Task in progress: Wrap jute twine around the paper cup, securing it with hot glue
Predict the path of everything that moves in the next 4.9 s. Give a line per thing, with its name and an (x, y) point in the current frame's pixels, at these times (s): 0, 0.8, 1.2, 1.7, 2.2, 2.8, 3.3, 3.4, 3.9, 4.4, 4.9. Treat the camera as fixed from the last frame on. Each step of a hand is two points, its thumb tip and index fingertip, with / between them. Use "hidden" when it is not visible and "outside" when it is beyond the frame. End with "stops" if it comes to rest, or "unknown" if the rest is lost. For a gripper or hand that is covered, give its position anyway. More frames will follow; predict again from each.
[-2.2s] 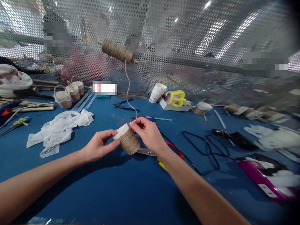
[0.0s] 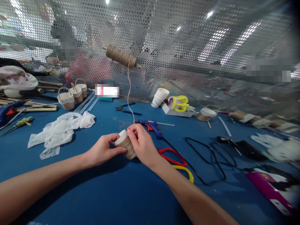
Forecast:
twine-wrapped paper cup: (127, 144) (124, 142) (124, 142) (128, 143) (123, 136) (123, 135) (124, 136) (124, 137) (126, 144) stops
blue hot glue gun: (151, 126) (151, 126) (151, 126) (151, 126) (152, 125) (152, 125) (152, 125) (153, 125) (160, 123) (154, 141) (153, 147)
red and yellow scissors: (170, 162) (170, 162) (170, 162) (170, 162) (170, 162) (169, 153) (183, 156) stops
left hand: (126, 148)/(121, 148) (125, 144)/(122, 147) (126, 141)/(121, 146) (124, 145)/(120, 147) (119, 138)/(115, 140) (119, 137)/(114, 139) (120, 137)/(115, 140) (121, 139)/(115, 141) (121, 144)/(117, 146) stops
right hand: (130, 130)/(130, 134) (125, 135)/(126, 138) (124, 136)/(125, 137) (149, 124)/(148, 127) (153, 132)/(155, 131) (160, 153)/(158, 152) (159, 131)/(160, 133) (154, 130)/(155, 128) (155, 132)/(155, 132) (146, 148)/(147, 151) (146, 153)/(149, 161)

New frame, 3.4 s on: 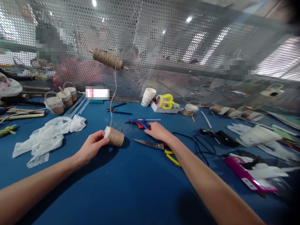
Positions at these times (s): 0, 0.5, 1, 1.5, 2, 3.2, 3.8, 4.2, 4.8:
twine-wrapped paper cup: (114, 137) (116, 143) stops
blue hot glue gun: (142, 123) (147, 121) (141, 137) (140, 143) (139, 144) (140, 143) stops
left hand: (111, 139)/(105, 141) (112, 144)/(108, 145) (111, 143)/(108, 145) (111, 142)/(110, 145) (111, 142)/(110, 146) (110, 143)/(112, 145) (111, 143)/(113, 145) (110, 143)/(111, 145) (110, 144)/(110, 146)
right hand: (143, 128)/(145, 126) (143, 129)/(143, 130) (135, 145)/(136, 148) (135, 150)/(138, 157) (135, 153)/(135, 156) (135, 150)/(136, 154) (136, 149)/(137, 154) (135, 150)/(136, 156) (136, 148)/(139, 155)

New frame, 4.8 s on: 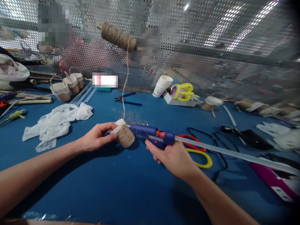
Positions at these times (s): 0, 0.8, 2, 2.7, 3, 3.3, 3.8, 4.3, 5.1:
twine-wrapped paper cup: (124, 134) (124, 134) (124, 134) (124, 135) (124, 134) (127, 138) (129, 142) (130, 143) (125, 142)
blue hot glue gun: (155, 136) (154, 138) (161, 119) stops
jute twine strand: (124, 88) (124, 88) (124, 88) (124, 88) (128, 86) (135, 86) (135, 86) (133, 85) (127, 89)
left hand: (118, 136)/(118, 137) (118, 135)/(118, 137) (117, 136)/(116, 138) (118, 136)/(116, 138) (117, 136)/(116, 138) (120, 138)/(118, 140) (122, 143)/(119, 146) (120, 145)/(118, 148) (127, 144)/(123, 143)
right hand: (147, 142)/(150, 150) (146, 144)/(146, 149) (153, 124)/(156, 126) (143, 114)/(146, 120) (122, 116)/(124, 119) (132, 121)/(136, 122) (133, 123)/(136, 126) (132, 122)/(134, 128) (125, 132)/(126, 135)

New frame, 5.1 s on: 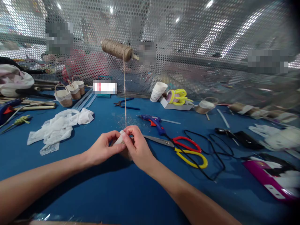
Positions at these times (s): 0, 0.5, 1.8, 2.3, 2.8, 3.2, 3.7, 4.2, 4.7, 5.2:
twine-wrapped paper cup: (124, 143) (127, 145) (127, 146) (135, 194) (134, 168) (126, 140) (126, 141) (125, 140) (127, 141) (127, 140)
jute twine strand: (125, 95) (127, 95) (123, 95) (116, 103) (103, 101) stops
left hand: (126, 145)/(122, 144) (125, 147)/(120, 147) (124, 143)/(118, 147) (132, 188)/(123, 182) (129, 164)/(121, 164) (122, 139)/(117, 143) (123, 139)/(118, 142) (121, 131)/(121, 139) (121, 141)/(117, 142) (122, 142)/(117, 142)
right hand: (125, 134)/(126, 137) (125, 132)/(129, 132) (121, 88)/(118, 88) (133, 157)/(124, 167) (127, 124)/(123, 114) (142, 123)/(142, 122) (121, 140)/(121, 128) (123, 145)/(123, 128) (135, 130)/(135, 121) (154, 124)/(156, 123)

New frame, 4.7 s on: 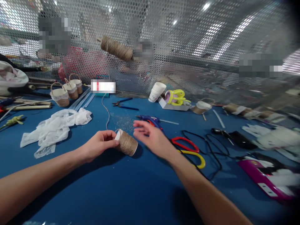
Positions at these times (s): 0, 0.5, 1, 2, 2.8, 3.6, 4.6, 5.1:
blue hot glue gun: (152, 121) (153, 120) (158, 122) (152, 141) (151, 145) (152, 144) (154, 138) (153, 142)
left hand: (121, 143)/(116, 143) (122, 144)/(117, 144) (122, 144)/(117, 143) (120, 141)/(118, 144) (120, 141)/(119, 143) (120, 141)/(124, 135) stops
right hand: (134, 131)/(134, 122) (153, 124)/(155, 123) (152, 134)/(148, 132) (146, 147)/(149, 155) (149, 149)/(144, 153) (149, 146)/(149, 151) (152, 143)/(147, 146) (150, 149)/(144, 150)

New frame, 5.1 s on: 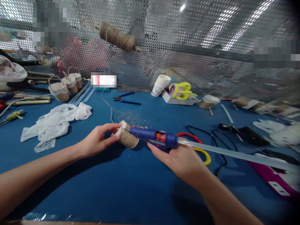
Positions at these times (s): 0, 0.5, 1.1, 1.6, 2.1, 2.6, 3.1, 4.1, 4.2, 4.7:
twine-wrapped paper cup: (127, 136) (127, 135) (127, 135) (127, 134) (128, 135) (128, 135) (128, 136) (130, 141) stops
blue hot glue gun: (156, 137) (156, 135) (156, 132) (151, 143) (156, 131) (159, 113) (150, 113) (153, 113) stops
jute twine strand: (102, 94) (102, 94) (102, 94) (102, 94) (102, 94) (102, 94) (102, 94) (118, 97) (118, 97) (115, 98)

